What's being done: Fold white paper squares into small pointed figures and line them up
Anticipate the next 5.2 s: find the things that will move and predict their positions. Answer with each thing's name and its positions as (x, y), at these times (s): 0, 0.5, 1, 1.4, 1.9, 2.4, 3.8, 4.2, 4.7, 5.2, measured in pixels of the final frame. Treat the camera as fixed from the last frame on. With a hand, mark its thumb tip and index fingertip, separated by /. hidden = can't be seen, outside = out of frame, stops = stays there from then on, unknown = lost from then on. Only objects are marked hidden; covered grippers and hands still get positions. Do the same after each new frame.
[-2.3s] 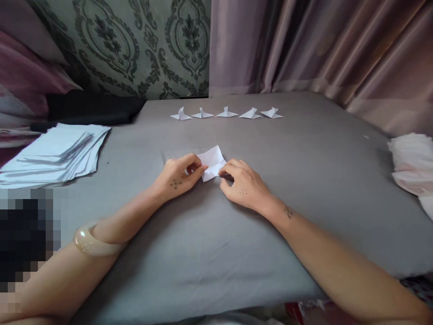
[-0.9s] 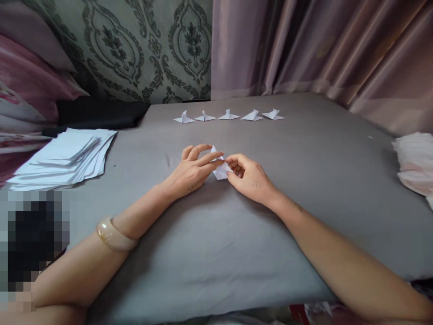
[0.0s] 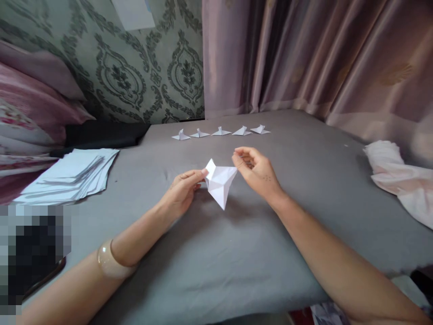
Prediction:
white folded origami paper: (221, 183) (207, 169) (207, 169) (208, 176) (212, 173) (211, 172) (215, 191) (214, 178) stops
left hand: (208, 171)/(210, 178) (195, 165)/(196, 172) (198, 168)/(198, 174) (199, 170)/(197, 169) (209, 179)/(209, 173) (205, 178)/(207, 177) (213, 185)/(212, 179) (210, 180)/(204, 180) (213, 184)/(209, 181) (211, 183)/(210, 181)
right hand: (234, 158)/(235, 154) (219, 176)/(222, 169) (219, 178)/(220, 161) (218, 179)/(212, 173) (223, 174)/(217, 170) (221, 175)/(215, 172) (216, 184)/(219, 181) (211, 186)/(215, 174) (213, 183)/(216, 175) (213, 182)/(219, 180)

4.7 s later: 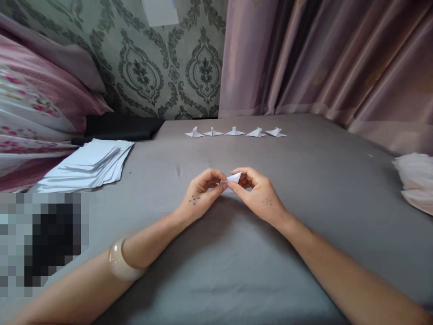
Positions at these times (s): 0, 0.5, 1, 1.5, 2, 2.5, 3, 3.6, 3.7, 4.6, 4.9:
white folded origami paper: (232, 179) (231, 177) (226, 172) (220, 174) (224, 173) (231, 188) (228, 190) (224, 171) (225, 172) (222, 168) (221, 171)
left hand: (230, 184)/(225, 182) (228, 183)/(225, 181) (225, 179)/(226, 178) (219, 177)/(221, 175) (224, 178)/(219, 165) (234, 181)/(230, 165) (233, 180)/(229, 189) (226, 175)/(223, 181) (226, 176)/(223, 181) (221, 172)/(222, 173) (221, 173)/(225, 170)
right hand: (229, 183)/(231, 175) (229, 183)/(236, 181) (230, 179)/(229, 180) (225, 175)/(224, 173) (226, 174)/(226, 176) (232, 179)/(233, 180) (229, 176)/(231, 173) (226, 173)/(224, 174) (226, 174)/(225, 179) (230, 177)/(227, 174) (229, 180)/(225, 176)

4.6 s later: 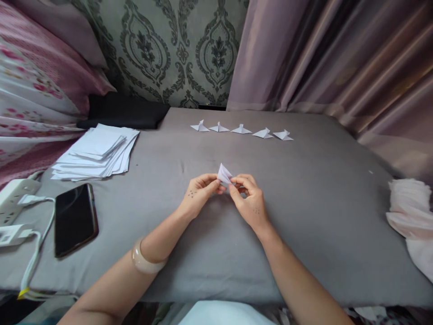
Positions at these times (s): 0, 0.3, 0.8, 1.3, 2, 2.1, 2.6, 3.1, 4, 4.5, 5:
white folded origami paper: (225, 176) (224, 179) (228, 183) (230, 185) (227, 178) (227, 178) (227, 177) (229, 174) (225, 177) stops
left hand: (224, 181)/(225, 179) (224, 182)/(227, 178) (224, 189)/(226, 177) (227, 197)/(229, 177) (223, 181)/(223, 177) stops

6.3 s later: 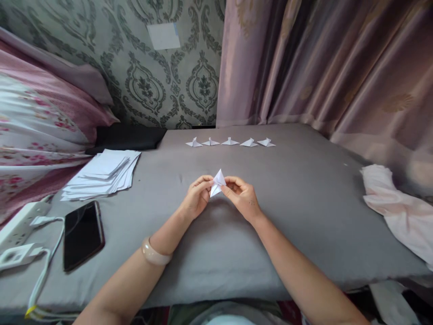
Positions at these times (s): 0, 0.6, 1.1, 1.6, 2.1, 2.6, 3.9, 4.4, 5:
white folded origami paper: (218, 183) (221, 189) (219, 186) (221, 184) (222, 183) (218, 182) (214, 193) (214, 183) (216, 181)
right hand: (222, 188)/(222, 182) (226, 186)/(225, 184) (229, 195)/(221, 182) (225, 189)/(222, 185) (225, 187)/(222, 185) (221, 186)/(219, 186) (217, 189)/(215, 195) (216, 185)/(215, 186) (225, 182)/(216, 181)

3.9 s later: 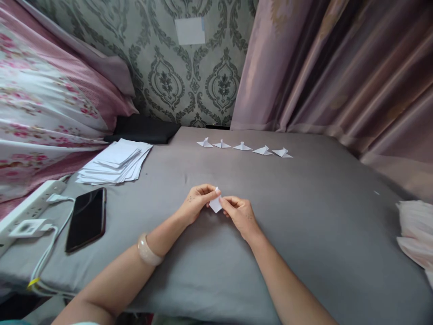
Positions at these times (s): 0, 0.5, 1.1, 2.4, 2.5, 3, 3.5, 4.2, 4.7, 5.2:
white folded origami paper: (216, 201) (218, 190) (221, 188) stops
left hand: (221, 191)/(218, 196) (221, 191)/(219, 191) (212, 186)/(220, 185) (211, 183)/(218, 182) (216, 184)/(219, 184) (217, 185)/(219, 186) (219, 183)/(218, 186) (218, 183)/(220, 186) (217, 191)/(223, 191) (208, 188)/(217, 189)
right hand: (220, 198)/(217, 203) (220, 193)/(219, 193) (230, 190)/(221, 188) (228, 185)/(226, 187) (228, 185)/(226, 187) (230, 186)/(228, 186) (228, 185)/(227, 188) (228, 186)/(228, 185) (229, 192)/(221, 188) (230, 193)/(223, 190)

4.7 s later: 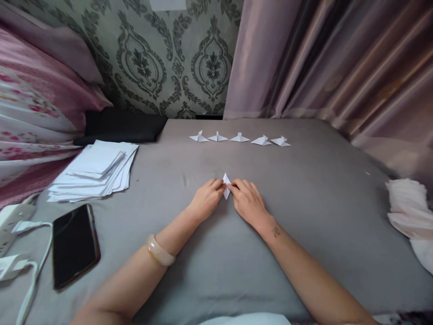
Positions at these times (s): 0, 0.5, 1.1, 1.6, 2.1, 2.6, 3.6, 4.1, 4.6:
white folded origami paper: (226, 186) (226, 187) (231, 185) (237, 183) (240, 185) (231, 180) (229, 182) (232, 191) (228, 193)
left hand: (221, 192)/(228, 190) (212, 189)/(221, 188) (226, 182)/(225, 183) (233, 188)/(231, 186) (236, 190)/(234, 182) (231, 182)/(229, 179) (229, 180)/(225, 179) (232, 188)/(230, 189) (226, 189)/(228, 189)
right hand: (235, 192)/(225, 187) (236, 192)/(227, 189) (244, 186)/(239, 178) (241, 185)/(239, 183) (246, 183)/(240, 183) (233, 190)/(238, 179) (239, 198)/(231, 181) (235, 189)/(237, 186) (234, 189)/(231, 190)

